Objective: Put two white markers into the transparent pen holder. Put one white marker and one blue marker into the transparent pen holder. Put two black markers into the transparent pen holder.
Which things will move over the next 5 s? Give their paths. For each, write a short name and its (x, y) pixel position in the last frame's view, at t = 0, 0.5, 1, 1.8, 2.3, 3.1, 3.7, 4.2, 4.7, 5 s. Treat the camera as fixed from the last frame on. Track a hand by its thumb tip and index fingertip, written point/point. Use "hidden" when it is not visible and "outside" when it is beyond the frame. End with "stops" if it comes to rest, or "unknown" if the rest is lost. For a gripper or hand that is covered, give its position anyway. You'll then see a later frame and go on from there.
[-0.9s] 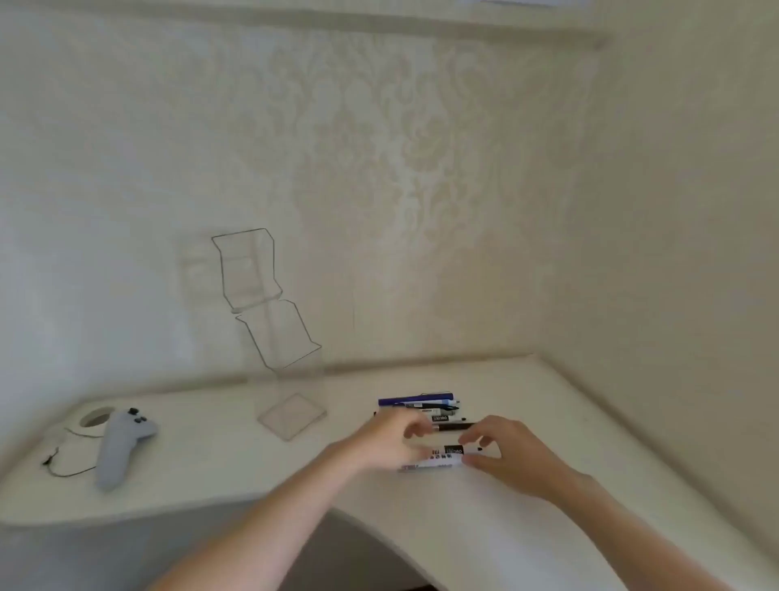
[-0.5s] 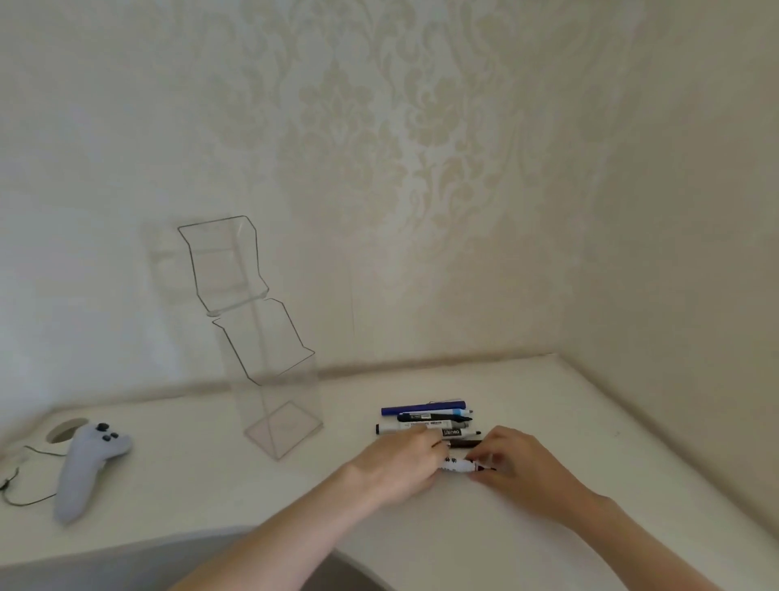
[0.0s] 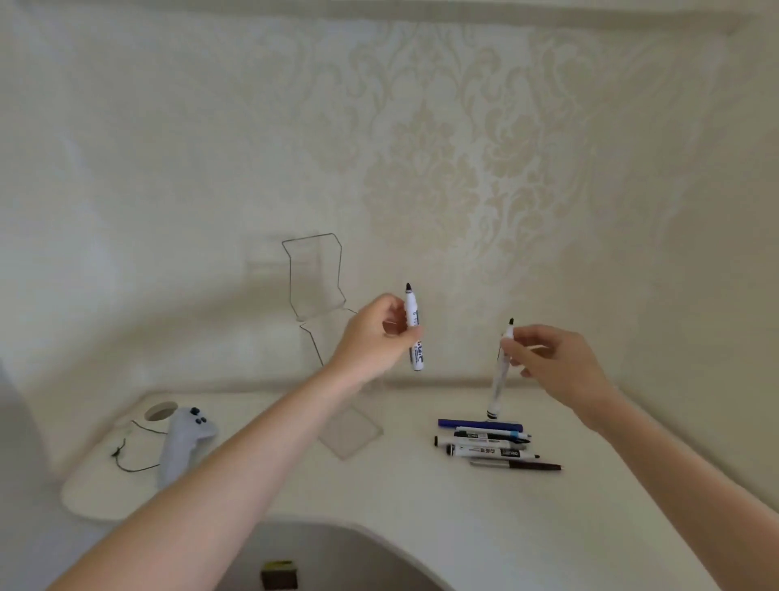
white marker with black tip: (414, 329) (344, 361) (350, 413) stops
white marker with black tip: (502, 369) (360, 371) (344, 421) stops
white marker with black tip: (492, 452) (492, 452) (492, 452) (476, 460) (453, 373) (342, 341) (358, 409) stops
blue pen and white-blue marker bunch: (481, 426) (481, 426) (481, 426) (492, 425) (516, 431) (421, 332) (361, 378) (368, 402) stops
thick white marker and dark silver pen bunch: (497, 455) (497, 455) (497, 455) (497, 455) (497, 455) (497, 455) (497, 455) (497, 455) (476, 470) (452, 433)
black marker pen: (492, 437) (492, 437) (492, 437) (492, 437) (492, 437) (492, 437) (492, 437) (492, 437) (496, 464) (482, 453)
left hand: (417, 328)/(411, 321) (350, 361)/(338, 362) (418, 358)/(413, 346) (473, 452)/(478, 441) (460, 378)/(466, 369) (346, 352)/(335, 341) (360, 354)/(357, 347) (495, 485)/(491, 437) (457, 462)/(481, 448) (440, 438)/(454, 431)
right hand: (505, 343)/(504, 340) (355, 342)/(362, 339) (441, 353)/(443, 351) (498, 429)/(493, 414) (535, 440)/(536, 437) (436, 333)/(431, 338) (351, 363)/(359, 359) (532, 446)/(532, 443) (486, 442)/(490, 443) (502, 462)/(500, 457)

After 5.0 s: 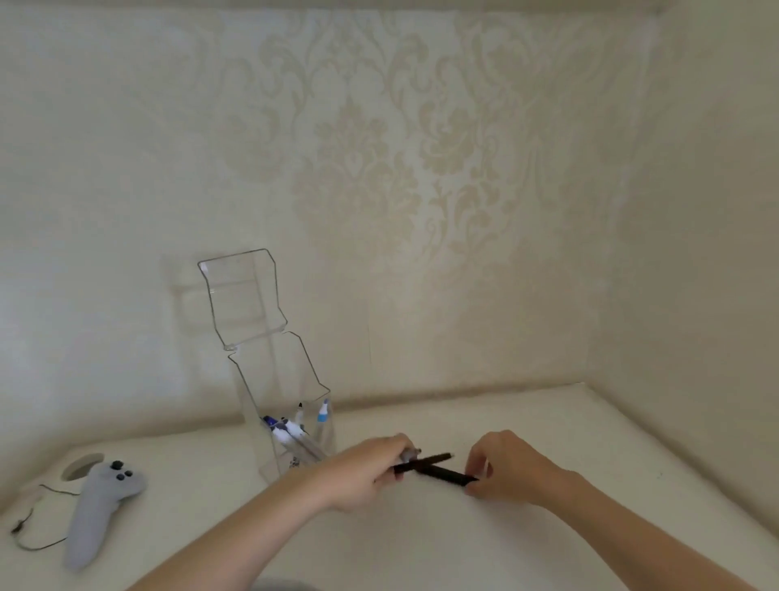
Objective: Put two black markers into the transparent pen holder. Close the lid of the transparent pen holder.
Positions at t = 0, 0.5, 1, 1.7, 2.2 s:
thick white marker and dark silver pen bunch: (409, 461) (257, 338) (303, 374) (279, 428) (279, 428)
black marker pen: (448, 475) (370, 342) (316, 388) (300, 425) (300, 425)
transparent pen holder lid: (242, 299) (242, 299) (242, 299) (259, 297) (281, 365)
left hand: (397, 467)/(412, 458) (259, 343)/(254, 328) (304, 385)/(296, 364) (207, 251)/(234, 276) (270, 393)/(254, 314)
right hand: (468, 486)/(466, 479) (370, 334)/(373, 328) (301, 384)/(315, 379) (296, 415)/(311, 395) (307, 423)/(311, 398)

